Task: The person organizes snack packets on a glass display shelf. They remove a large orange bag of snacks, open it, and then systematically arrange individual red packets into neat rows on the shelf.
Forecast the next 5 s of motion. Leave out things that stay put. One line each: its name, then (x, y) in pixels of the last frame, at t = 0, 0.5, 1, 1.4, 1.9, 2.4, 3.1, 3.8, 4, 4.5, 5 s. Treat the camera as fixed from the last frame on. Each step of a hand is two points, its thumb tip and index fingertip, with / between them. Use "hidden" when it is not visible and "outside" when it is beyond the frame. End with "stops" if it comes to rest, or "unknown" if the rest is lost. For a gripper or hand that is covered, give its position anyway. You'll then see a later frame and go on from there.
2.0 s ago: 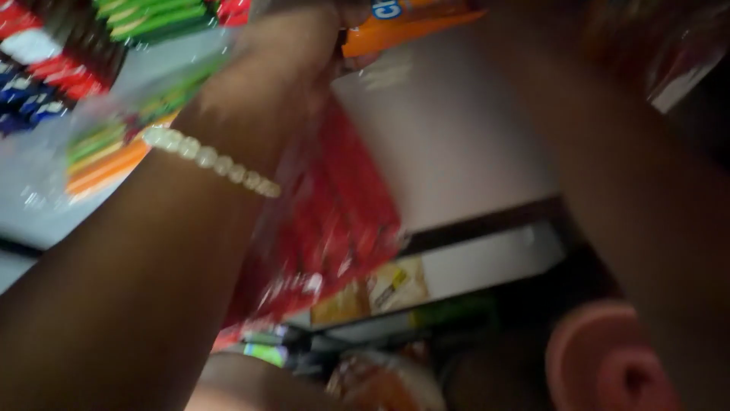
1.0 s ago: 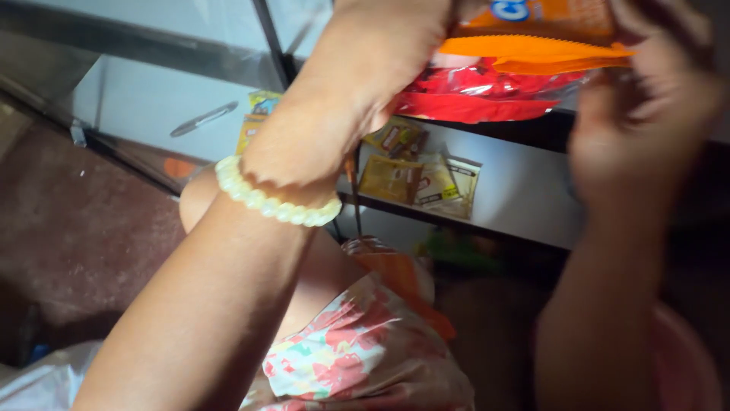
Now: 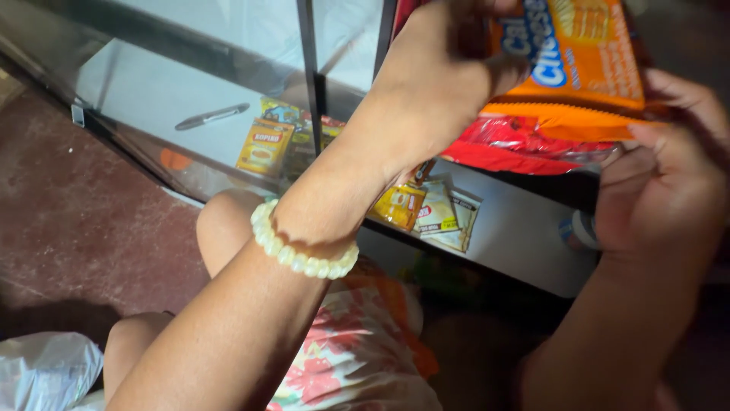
orange Cal Cheese wafer packet: (561, 51) (561, 27) (580, 17) (596, 17) (549, 28) hidden hidden hidden hidden hidden hidden
orange Cal Cheese wafer packet: (593, 126) (638, 55) (645, 73) (617, 96) (575, 106) hidden hidden hidden hidden hidden hidden
left hand: (523, 62)/(521, 11) (510, 65)/(524, 11) (529, 38)/outside (566, 28)/outside (387, 205)/(391, 164) (115, 198)/(92, 148) (37, 222)/outside (111, 213)/(119, 188) (157, 235)/(170, 222) (274, 268)/(291, 259) (427, 296)/(454, 288)
right hand: (641, 137)/(648, 82) (625, 119)/(629, 74) (643, 115)/(680, 41) (624, 147)/(706, 110) (388, 214)/(425, 167) (140, 206)/(78, 139) (53, 222)/outside (121, 211)/(118, 170) (166, 234)/(175, 198) (302, 274)/(322, 263) (471, 350)/(509, 376)

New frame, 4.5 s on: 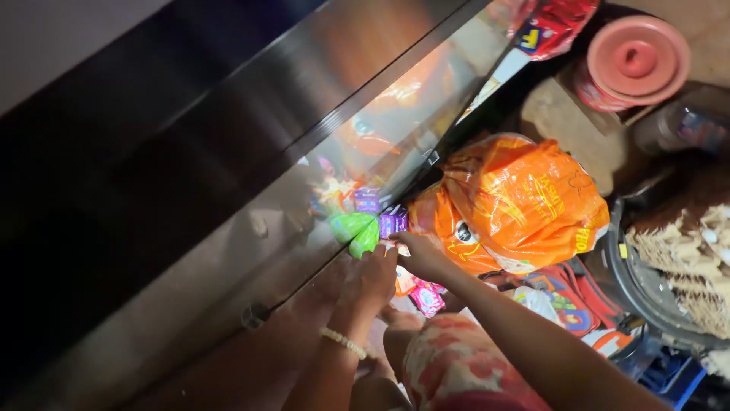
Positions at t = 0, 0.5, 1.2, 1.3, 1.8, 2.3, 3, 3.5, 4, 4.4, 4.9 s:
orange Kohaku rice bag: (530, 203) (530, 203) (481, 206) (482, 201) (480, 200) (482, 200) (445, 229) (326, 284) (327, 287) (332, 224) (332, 224)
left hand: (391, 268)/(394, 251) (472, 189)/(480, 169) (497, 183)/(513, 147) (498, 180)/(508, 147) (493, 185)/(490, 173) (481, 201)/(482, 190) (428, 246)/(426, 238) (302, 300)/(302, 300) (312, 301)/(319, 284) (414, 245)/(418, 230) (487, 192)/(489, 174)
right hand: (395, 255)/(395, 236) (507, 197)/(536, 191) (507, 196)/(537, 191) (510, 193)/(537, 191) (511, 209)/(530, 192) (514, 220)/(533, 199) (495, 265)/(489, 246) (360, 320)/(350, 309) (333, 311)/(340, 289) (417, 245)/(423, 215) (480, 188)/(487, 160)

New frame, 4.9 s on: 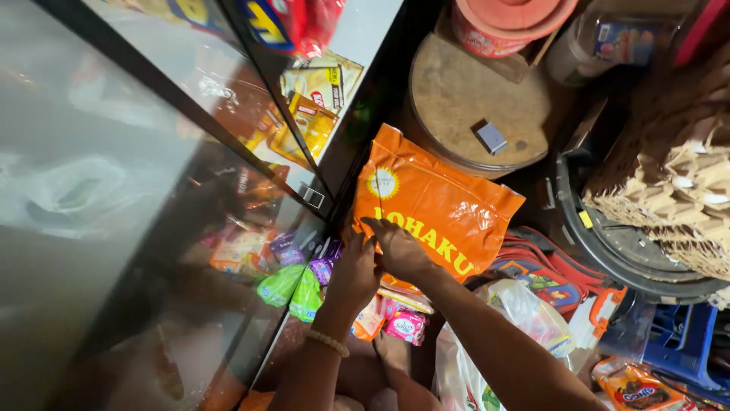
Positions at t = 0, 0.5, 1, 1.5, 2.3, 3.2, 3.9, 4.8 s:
left hand: (383, 266)/(374, 237) (382, 206)/(359, 167) (310, 154)/(272, 109) (214, 33)/outside outside outside outside outside
right hand: (374, 261)/(364, 217) (357, 173)/(347, 146) (286, 137)/(258, 112) (221, 52)/(202, 21) outside outside outside outside

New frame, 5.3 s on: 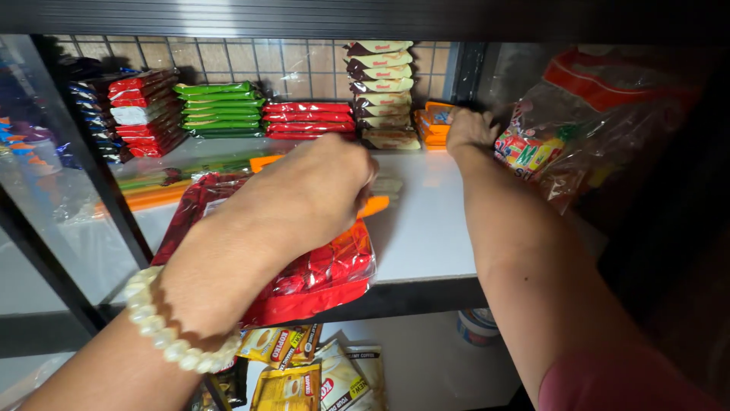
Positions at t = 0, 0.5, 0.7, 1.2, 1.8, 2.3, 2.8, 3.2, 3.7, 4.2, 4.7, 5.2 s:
orange Cal Cheese wafer packet: (342, 188) (401, 159) (400, 156) (397, 160) (387, 152) (380, 132) (428, 70) (430, 107) stops
left hand: (357, 204)/(356, 194) (397, 128)/(400, 124) (385, 150)/(385, 150) (379, 153)/(384, 152) (364, 144)/(367, 142) (363, 122)/(360, 102) (365, 114)/(361, 94) (361, 137)/(359, 130) (362, 142)/(362, 139) (363, 150)/(364, 143) (363, 155)/(361, 150) (370, 155)/(363, 148)
right hand: (455, 120)/(450, 118) (459, 120)/(457, 118) (464, 124)/(462, 125) (451, 125)/(450, 112) (432, 113)/(435, 100) (381, 141)/(397, 127) (444, 64)/(450, 35) (451, 112)/(453, 104) (452, 109)/(459, 107) (449, 113)/(444, 104) (451, 114)/(439, 108) (426, 126)/(440, 108)

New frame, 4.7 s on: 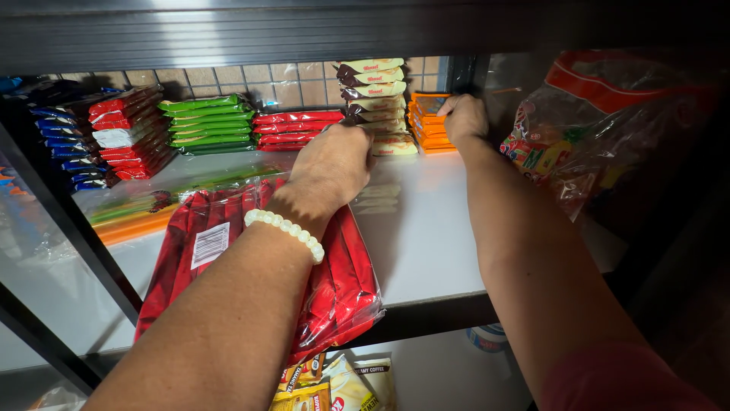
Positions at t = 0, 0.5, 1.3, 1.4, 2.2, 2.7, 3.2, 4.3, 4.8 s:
orange Cal Cheese wafer packet: (431, 107) (432, 109) (401, 167) stops
red Fita cracker multipack: (262, 268) (262, 268) (290, 274) (293, 274) (276, 286) (322, 266) (321, 235) (338, 223) (328, 206)
left hand: (361, 166)/(359, 161) (369, 166)/(362, 159) (343, 259)/(322, 234) (319, 287)/(299, 262) (252, 360)/(234, 354) (302, 304)/(276, 302) (297, 258)/(271, 263) (261, 270)/(253, 245) (286, 268)/(261, 260)
right hand: (452, 116)/(440, 111) (427, 130)/(440, 110) (371, 218)/(350, 192) (362, 225)/(343, 201) (307, 366)/(319, 349) (337, 334)/(379, 311) (350, 284)/(377, 281) (328, 281)/(348, 259) (321, 267)/(325, 241)

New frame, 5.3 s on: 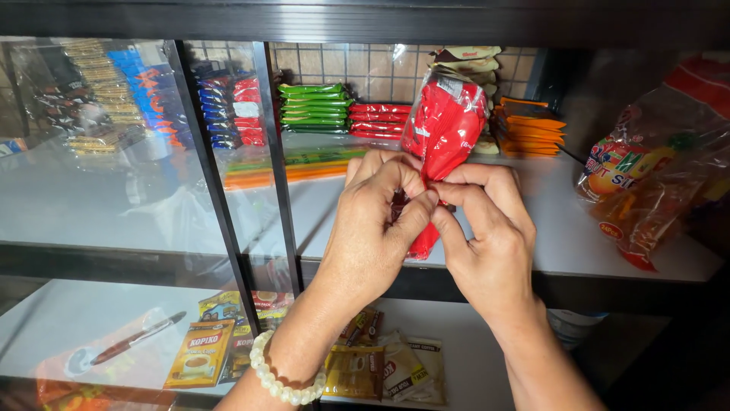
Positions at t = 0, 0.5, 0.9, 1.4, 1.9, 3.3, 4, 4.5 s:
red Fita cracker multipack: (439, 160) (431, 163) (435, 162) (445, 167) (444, 167) (435, 206) (457, 220) (448, 213)
left hand: (430, 199)/(416, 198) (412, 205)/(414, 182) (422, 201)/(422, 189) (436, 199)/(431, 179) (437, 199)/(430, 184) (430, 274)/(431, 237) (429, 253)/(437, 221) (447, 226)/(435, 214)
right hand: (433, 207)/(438, 188) (435, 204)/(449, 196) (440, 204)/(453, 195) (451, 196)/(460, 188) (451, 193)/(464, 184) (469, 235)/(472, 224) (435, 283)/(456, 282) (427, 263)/(450, 274)

